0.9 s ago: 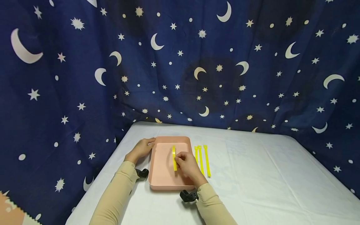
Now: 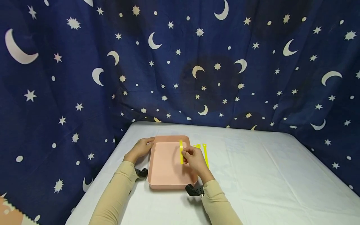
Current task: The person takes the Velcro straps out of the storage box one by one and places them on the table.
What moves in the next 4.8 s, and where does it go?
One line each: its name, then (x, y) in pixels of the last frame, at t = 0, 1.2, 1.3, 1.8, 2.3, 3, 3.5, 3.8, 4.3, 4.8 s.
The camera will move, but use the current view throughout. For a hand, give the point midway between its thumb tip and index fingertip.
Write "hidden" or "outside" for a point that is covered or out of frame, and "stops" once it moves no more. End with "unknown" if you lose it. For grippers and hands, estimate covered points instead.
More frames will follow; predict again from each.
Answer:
yellow Velcro strap: (182, 152) (195, 148) (196, 148) (202, 148) (210, 148) (215, 152) (215, 155) stops
right hand: (187, 153) (201, 149) (202, 149) (209, 149) (217, 149) (222, 153) (221, 156) (221, 159) (220, 162) (220, 163)

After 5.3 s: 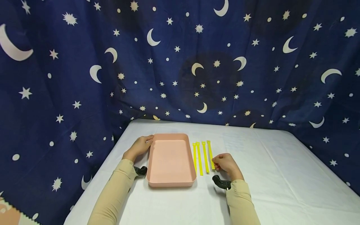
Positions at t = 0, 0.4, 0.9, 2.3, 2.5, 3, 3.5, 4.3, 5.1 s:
right hand: (219, 162) (218, 162) (218, 163) (219, 164) (219, 164) (219, 165) (217, 164) (217, 164) (224, 156)

